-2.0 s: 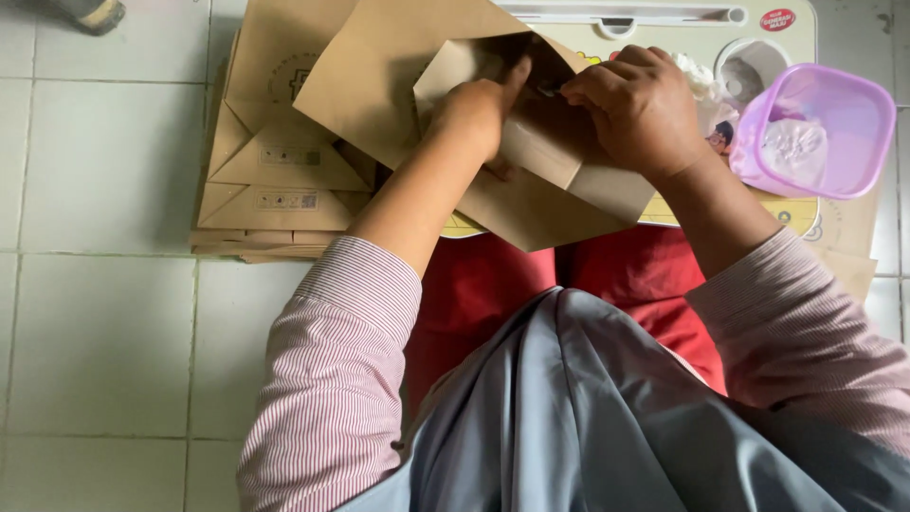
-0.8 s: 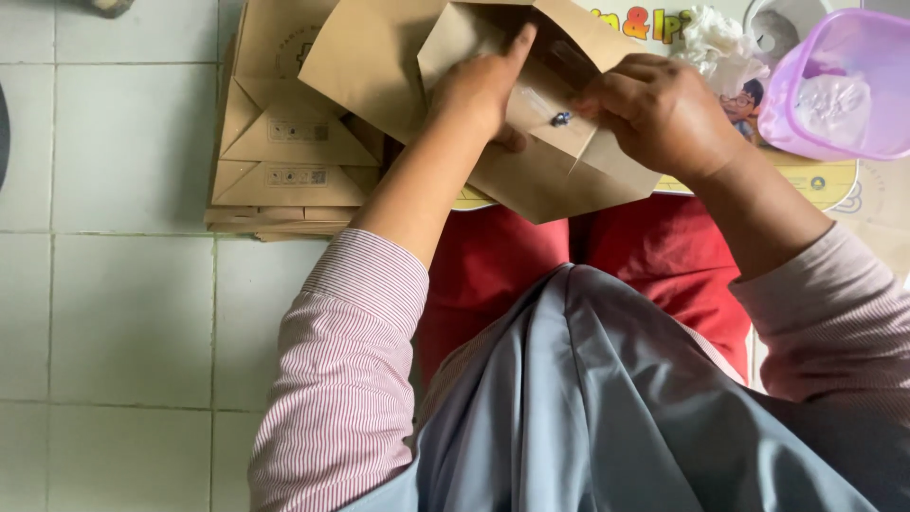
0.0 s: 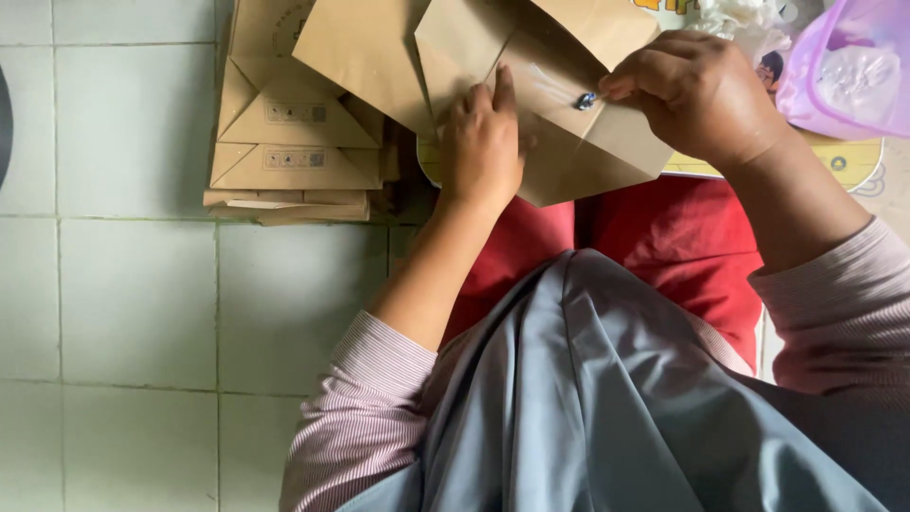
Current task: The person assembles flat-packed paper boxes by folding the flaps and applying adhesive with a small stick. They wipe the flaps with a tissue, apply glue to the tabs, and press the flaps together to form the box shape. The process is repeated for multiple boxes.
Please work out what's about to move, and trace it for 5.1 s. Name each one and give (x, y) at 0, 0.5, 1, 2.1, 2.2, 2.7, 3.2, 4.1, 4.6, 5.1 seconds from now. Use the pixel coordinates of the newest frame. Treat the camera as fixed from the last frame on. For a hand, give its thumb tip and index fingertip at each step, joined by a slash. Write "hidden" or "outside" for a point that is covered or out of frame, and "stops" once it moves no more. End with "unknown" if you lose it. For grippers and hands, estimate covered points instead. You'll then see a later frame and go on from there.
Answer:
brown paper bag: (476, 60) (520, 58) (529, 47) (539, 37) (544, 29) (543, 31) (542, 17) outside outside outside
blue-tipped glue stick: (600, 94) (599, 81) (584, 41) outside outside outside (659, 1) (459, 27) (458, 31) outside
left hand: (517, 134)/(501, 65) (525, 142)/(518, 99) (515, 136)/(520, 92) (519, 115)/(527, 91) (519, 115)/(529, 87) (517, 122)/(531, 86) (537, 108)/(523, 77) (528, 86)/(520, 52) (526, 79)/(520, 46) (532, 84)/(528, 47)
right hand: (608, 78)/(608, 86) (642, 23)/(635, 49) (641, 29)/(634, 44) outside outside outside (746, 22)/(737, 31) (486, 46)/(482, 52) (488, 59)/(485, 56) outside

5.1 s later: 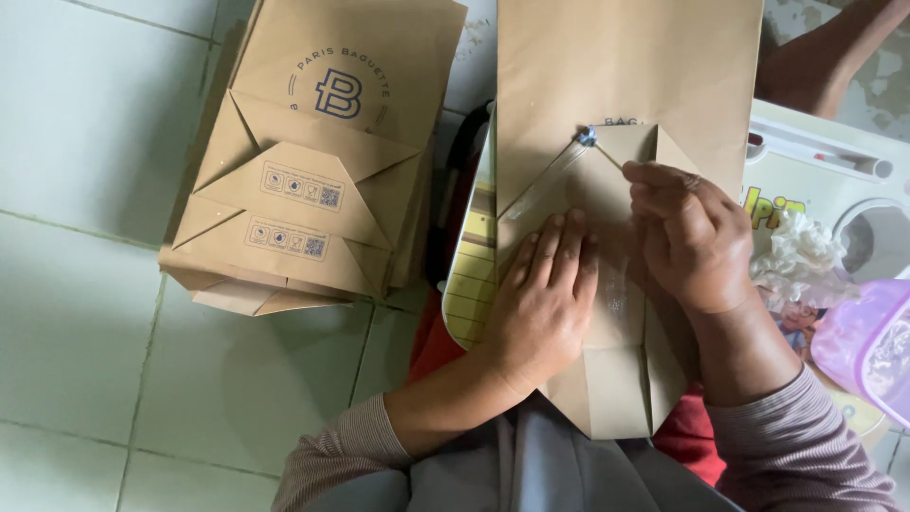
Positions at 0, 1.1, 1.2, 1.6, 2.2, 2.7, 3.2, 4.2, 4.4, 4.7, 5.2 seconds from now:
brown paper bag: (620, 185) (622, 203) (621, 204) (620, 202) (622, 205) (618, 205) (619, 204) (628, 216) stops
blue-tipped glue stick: (611, 158) (668, 152) (636, 152) (740, 185) (736, 177) (744, 193) (779, 195) outside (826, 312) (760, 244) (743, 229)
left hand: (590, 284)/(594, 239) (591, 286)/(594, 242) (588, 288)/(595, 242) (586, 291)/(597, 239) (586, 293)/(598, 240) (587, 295)/(599, 239) (586, 298)/(599, 243) (571, 292)/(604, 249) stops
right hand: (663, 195)/(641, 197) (703, 175)/(687, 183) (672, 178)/(658, 185) (820, 169)/(796, 171) (807, 179)/(782, 158) (815, 169)/(801, 149) (882, 161)/(866, 163) outside (880, 329)/(882, 326) (785, 244)/(780, 239) (773, 225)/(764, 226)

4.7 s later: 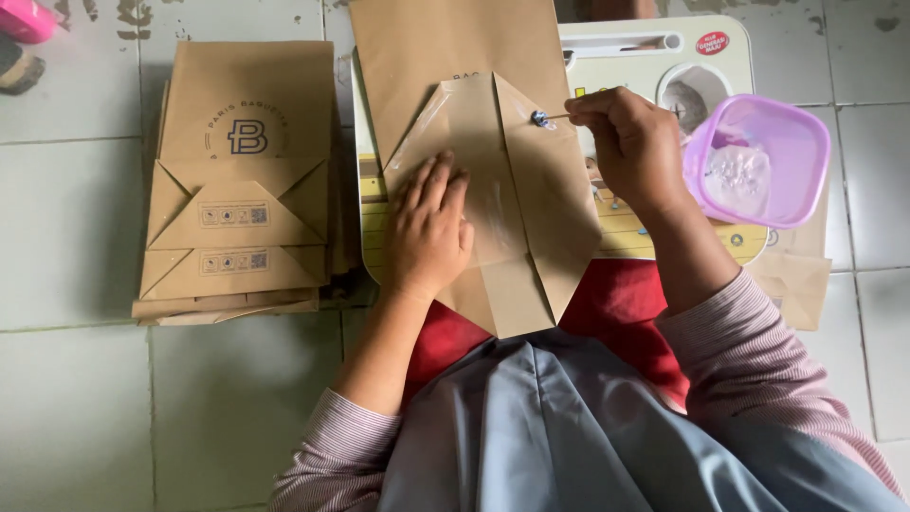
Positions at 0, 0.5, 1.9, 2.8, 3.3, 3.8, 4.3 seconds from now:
brown paper bag: (476, 139) (477, 142) (489, 164) (485, 166) (482, 158) (470, 152) (473, 160)
blue-tipped glue stick: (563, 115) (550, 110) (785, 215) stops
crumpled white tissue: (637, 128) (637, 128) (637, 128) (589, 112) (564, 104) (546, 111) (540, 168)
left hand: (460, 217)/(465, 175) (461, 219)/(464, 176) (445, 212)/(449, 179) (472, 218)/(470, 193) (474, 221)/(468, 189) (485, 219)/(479, 176) (454, 198)/(461, 186)
right hand: (587, 111)/(578, 108) (573, 101)/(565, 104) (601, 179)/(587, 161) (595, 152)/(580, 129) (585, 136)/(558, 127) (548, 141)/(538, 136) (553, 183)/(538, 181)

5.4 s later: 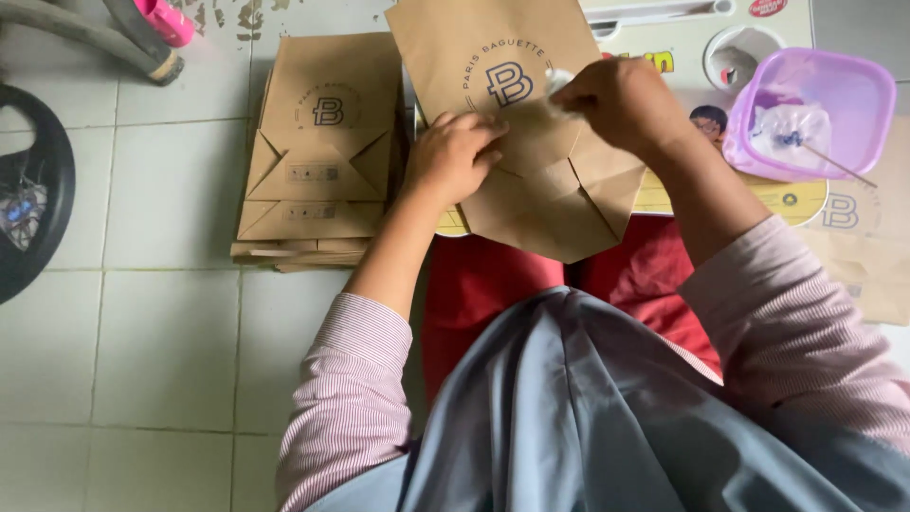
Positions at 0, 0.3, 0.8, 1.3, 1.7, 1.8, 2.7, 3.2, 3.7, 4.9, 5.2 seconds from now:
brown paper bag: (518, 117) (509, 118) (505, 110) (504, 110) (506, 101) (506, 97) (492, 103) (487, 111) (484, 111) (465, 117) (451, 125)
blue-tipped glue stick: (833, 162) (833, 162) (833, 162) (833, 162) (825, 153) (839, 145) (655, 148) (640, 113) (649, 170) (814, 142) (807, 152)
crumpled white tissue: (560, 94) (564, 124) (632, 84) (653, 86) stops
left hand: (494, 156)/(504, 130) (509, 170)/(519, 147) (523, 174)/(514, 133) (562, 135)/(575, 111) (565, 131)/(586, 106) (563, 131)/(586, 105) (550, 150)/(574, 123) (553, 161)/(572, 129) (552, 161)/(573, 130) (524, 148)/(542, 120) (523, 160)/(523, 129)
right hand: (565, 107)/(552, 106) (577, 155)/(559, 148) (664, 103)/(647, 73) (814, 219)/(874, 179) (853, 161)/(856, 155) (870, 149)/(859, 152) (685, 151)/(677, 151) (648, 130)/(643, 131) (669, 174)/(663, 176) (837, 150)/(825, 150) (835, 159)/(821, 160)

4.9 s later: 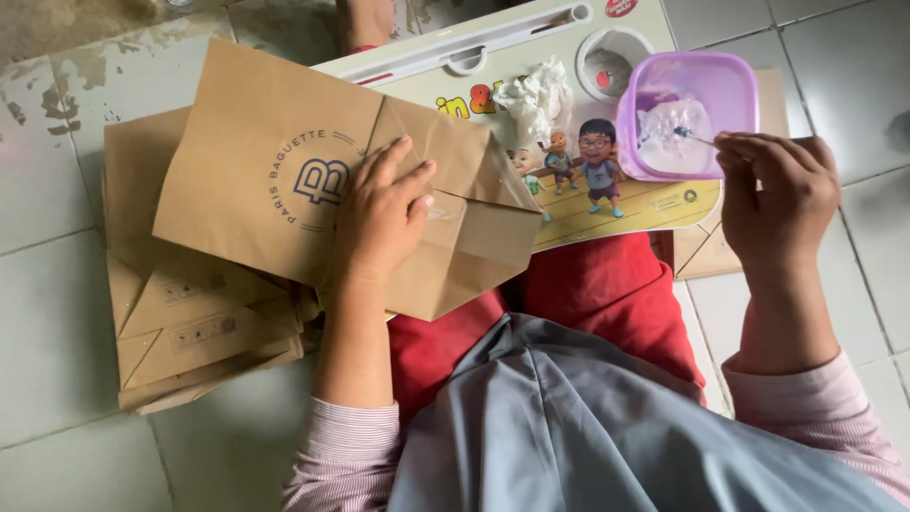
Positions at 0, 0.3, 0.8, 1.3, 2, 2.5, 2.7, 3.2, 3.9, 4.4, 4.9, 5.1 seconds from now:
brown paper bag: (344, 182) (330, 196) (330, 199) (332, 199) (327, 189) (337, 190) (338, 191) (336, 190) (329, 191) stops
blue-tipped glue stick: (705, 141) (700, 147) (528, 244) (543, 238) (533, 259) (559, 258) (713, 154) (713, 139) (509, 269) (483, 300) (461, 327) (476, 297)
left hand: (420, 197)/(431, 164) (423, 212)/(413, 178) (466, 242)/(414, 176) (467, 237)/(413, 176) (465, 203)/(404, 158) (463, 243)/(404, 147) stops
right hand: (727, 143)/(717, 147) (726, 148)/(714, 153) (560, 254)/(541, 254) (580, 238)/(562, 243) (564, 275)/(553, 273) (604, 270)/(583, 281) (742, 163)/(728, 167) (753, 145)/(741, 142) (543, 269)/(533, 269) (519, 302)/(506, 296) (495, 335)/(480, 329) (517, 309)/(492, 302)

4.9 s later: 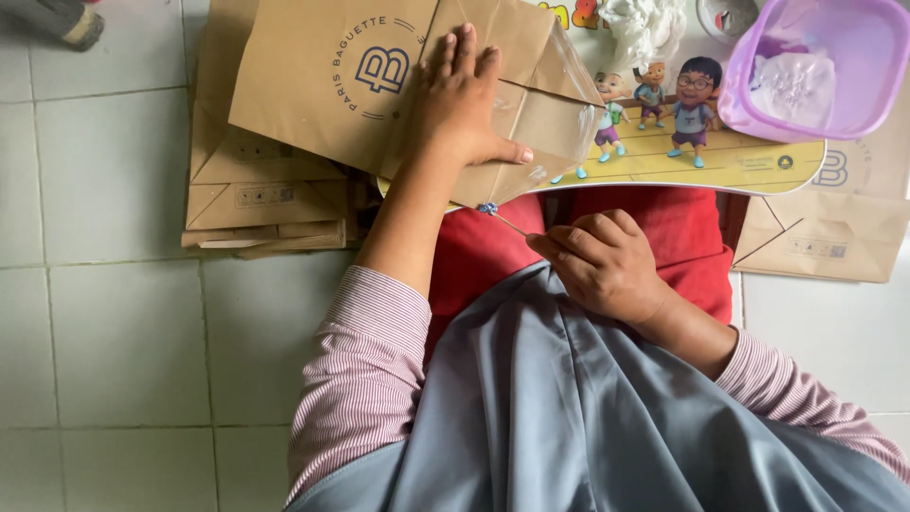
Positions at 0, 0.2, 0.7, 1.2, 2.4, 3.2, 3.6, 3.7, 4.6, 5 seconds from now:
brown paper bag: (412, 77) (410, 77) (411, 78) (412, 78) (414, 77) (410, 76) (409, 76) (411, 77) (437, 78) (437, 74)
blue-tipped glue stick: (513, 226) (536, 201) (551, 206) (596, 191) (569, 201) (517, 219) (505, 240) (519, 222) (842, 121) (837, 118)
left hand: (528, 161)/(492, 47) (527, 160)/(493, 48) (527, 160)/(493, 50) (529, 152)/(493, 49) (531, 150)/(493, 47) (532, 150)/(493, 47) (529, 153)/(492, 49) (530, 152)/(492, 48) (511, 113)/(521, 90) (507, 73)/(523, 70)
right hand: (545, 244)/(531, 233) (573, 224)/(550, 211) (587, 217)/(578, 210) (626, 220)/(620, 206) (592, 235)/(587, 219) (546, 254)/(541, 240) (542, 263)/(539, 250) (552, 250)/(548, 237) (851, 159)/(858, 154) (518, 268)/(515, 233)

